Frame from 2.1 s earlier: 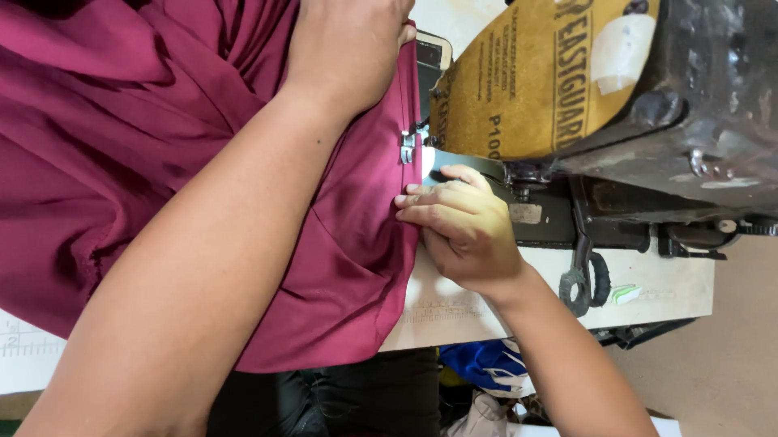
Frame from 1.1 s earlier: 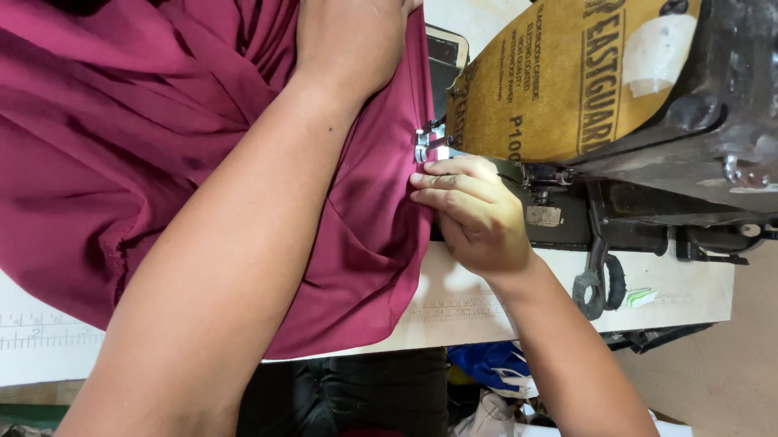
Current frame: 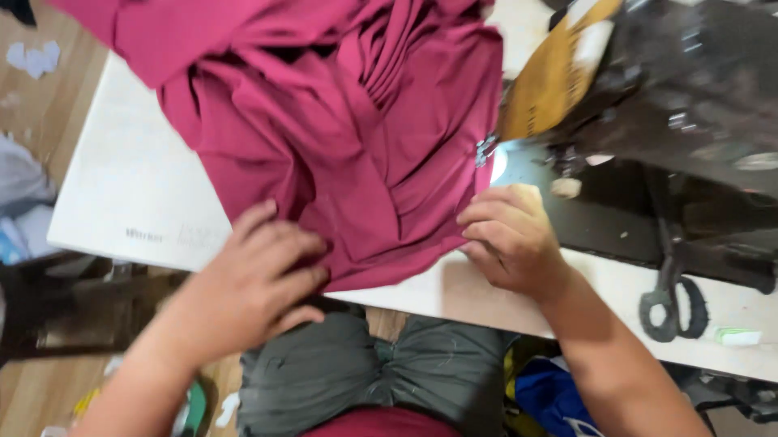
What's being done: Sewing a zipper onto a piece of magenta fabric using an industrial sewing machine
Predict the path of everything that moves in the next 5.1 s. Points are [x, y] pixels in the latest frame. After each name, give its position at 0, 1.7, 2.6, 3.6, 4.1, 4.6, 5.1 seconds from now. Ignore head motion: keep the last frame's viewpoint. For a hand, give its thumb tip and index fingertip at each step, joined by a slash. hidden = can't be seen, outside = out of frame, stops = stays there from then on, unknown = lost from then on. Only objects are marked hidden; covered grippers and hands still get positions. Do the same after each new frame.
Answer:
magenta fabric garment: [322, 121] [309, 70] [276, 125] [306, 166] [299, 176] [300, 177] [307, 162]
left hand: [329, 305]/[321, 271] outside [149, 314]/[127, 192] [463, 322]/[462, 291] [445, 307]/[437, 293] [441, 307]/[435, 303] [476, 311]/[460, 313]
right hand: [459, 236]/[466, 236] [539, 234]/[512, 221] [449, 287]/[469, 276] [481, 243]/[478, 243] [476, 239]/[479, 247] [474, 239]/[481, 248] [490, 236]/[486, 243]

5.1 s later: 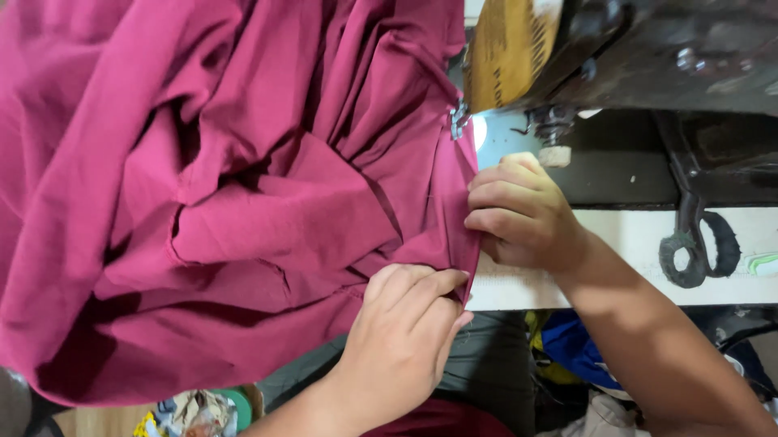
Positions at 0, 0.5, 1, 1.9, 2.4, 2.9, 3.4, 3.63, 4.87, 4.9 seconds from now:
magenta fabric garment: [243, 182] [235, 167] [240, 179] [238, 139] [239, 138] [251, 131] [247, 139] [257, 141] [253, 154] [254, 154]
left hand: [469, 312]/[453, 314] [469, 303]/[462, 304] [428, 172]/[429, 163] [426, 166]/[454, 106] [443, 148]/[452, 104] [453, 178]/[457, 95] [454, 182]/[462, 92] [459, 179]/[461, 91] [463, 192]/[461, 91] [463, 192]/[461, 90]
right hand: [474, 218]/[472, 224] [476, 254]/[453, 230] [472, 256]/[457, 245] [479, 263]/[462, 256] [472, 255]/[454, 251] [480, 245]/[459, 247] [477, 255]/[454, 249] [476, 251]/[454, 249] [467, 226]/[451, 222] [468, 228]/[452, 225]

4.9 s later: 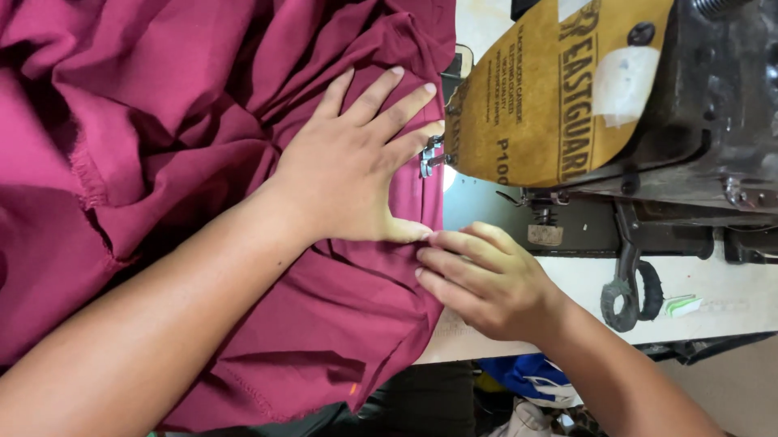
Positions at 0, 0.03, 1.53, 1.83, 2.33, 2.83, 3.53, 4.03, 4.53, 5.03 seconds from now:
magenta fabric garment: [176, 182] [177, 182] [216, 169] [216, 168] [209, 163] [212, 147] [133, 202] [177, 197] [162, 208] [164, 201]
left hand: [434, 238]/[438, 124] [434, 239]/[438, 124] [414, 162]/[440, 119] [414, 159]/[439, 117] [415, 151]/[442, 98] [413, 127]/[439, 74] [413, 146]/[420, 125] [308, 414]/[326, 391] outside/[387, 436] [374, 414]/[360, 384]
right hand: [443, 286]/[422, 274] [445, 290]/[423, 278] [455, 270]/[430, 270] [452, 267]/[430, 268] [451, 254]/[428, 253] [443, 230]/[427, 229] [449, 238]/[419, 234] [441, 302]/[426, 292] [445, 332]/[421, 319] [455, 331]/[429, 319]

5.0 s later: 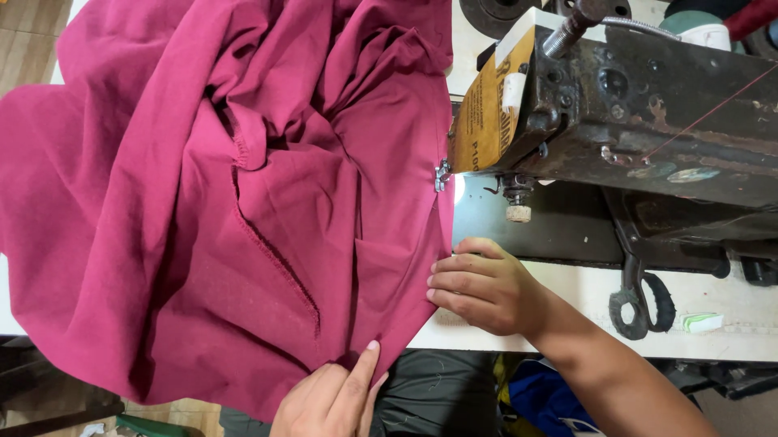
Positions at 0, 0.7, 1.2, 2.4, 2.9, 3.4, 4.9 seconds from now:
magenta fabric garment: [252, 194] [254, 193] [249, 197] [251, 185] [262, 182] [264, 182] [270, 181]
left hand: [383, 369]/[373, 343] [415, 379]/[401, 394] [422, 391]/[424, 389] [432, 162]/[435, 143] [423, 146]/[429, 142] [428, 143]/[429, 139] [441, 117]/[427, 111]
right hand: [448, 302]/[430, 297] [439, 296]/[425, 292] [453, 293]/[430, 283] [444, 281]/[442, 287] [441, 276]/[438, 279] [441, 274]/[437, 277] [435, 248]/[434, 252]

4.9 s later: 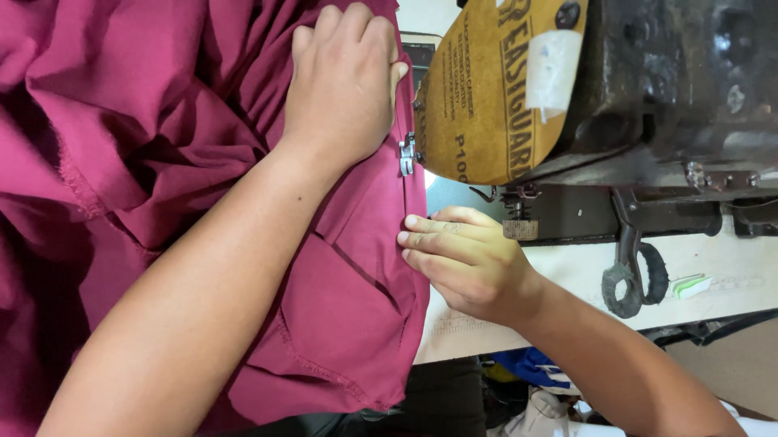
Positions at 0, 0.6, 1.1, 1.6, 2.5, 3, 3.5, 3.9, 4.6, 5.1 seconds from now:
magenta fabric garment: [176, 176] [187, 167] [188, 163] [176, 160] [131, 200] [131, 200] [131, 200] [146, 209] [127, 224] [131, 236]
left hand: [403, 67]/[382, 61] [399, 52]/[380, 43] [397, 39]/[379, 31] [397, 32]/[379, 22] outside unknown
right hand: [409, 257]/[408, 259] [419, 248]/[403, 245] [426, 242]/[406, 235] [422, 234]/[405, 226] [384, 301]/[371, 282] [360, 235]/[350, 226] [341, 296]/[326, 286] outside [380, 366]/[356, 340] [374, 370]/[371, 355]

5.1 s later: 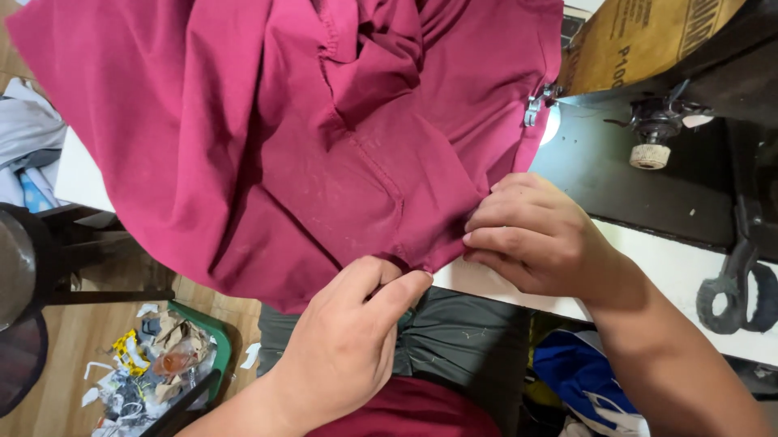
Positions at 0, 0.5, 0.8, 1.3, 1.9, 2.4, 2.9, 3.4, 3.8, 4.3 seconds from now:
magenta fabric garment: [310, 109] [317, 113] [314, 111] [312, 111] [305, 137] [314, 145] stops
left hand: [389, 296]/[426, 274] [435, 279]/[423, 275] [439, 282]/[430, 283] [496, 310]/[473, 309] [442, 315]/[458, 284] [467, 329]/[433, 237] [398, 300]/[410, 292] [402, 289]/[413, 269] [399, 283]/[404, 263] [415, 280]/[403, 264]
right hand: [467, 256]/[468, 244] [473, 244]/[463, 237] [485, 217]/[488, 223] [513, 195]/[512, 180] [473, 297]/[470, 282] [458, 291]/[446, 272] [444, 270]/[446, 264] [425, 250]/[430, 249] [421, 277]/[417, 254] [427, 260]/[421, 249]

